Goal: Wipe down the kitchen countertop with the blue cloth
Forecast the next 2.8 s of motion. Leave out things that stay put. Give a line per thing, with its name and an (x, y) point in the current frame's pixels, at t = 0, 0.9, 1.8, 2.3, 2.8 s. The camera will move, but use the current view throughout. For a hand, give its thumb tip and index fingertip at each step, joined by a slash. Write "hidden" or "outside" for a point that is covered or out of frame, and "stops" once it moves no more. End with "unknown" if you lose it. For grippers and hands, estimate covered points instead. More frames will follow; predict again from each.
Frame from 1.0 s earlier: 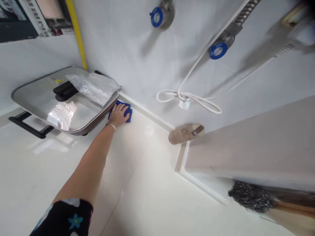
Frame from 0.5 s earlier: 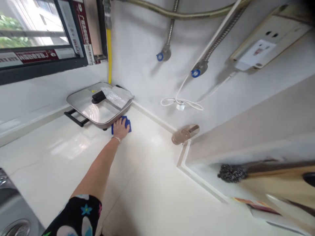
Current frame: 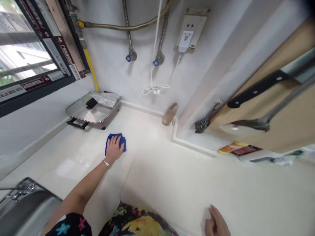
blue cloth: (116, 144) (136, 168) (152, 125) (153, 120) (151, 133)
left hand: (123, 144)/(120, 137) (143, 176)/(147, 164) (159, 127)/(158, 121) (160, 122)/(159, 117) (159, 136)/(158, 129)

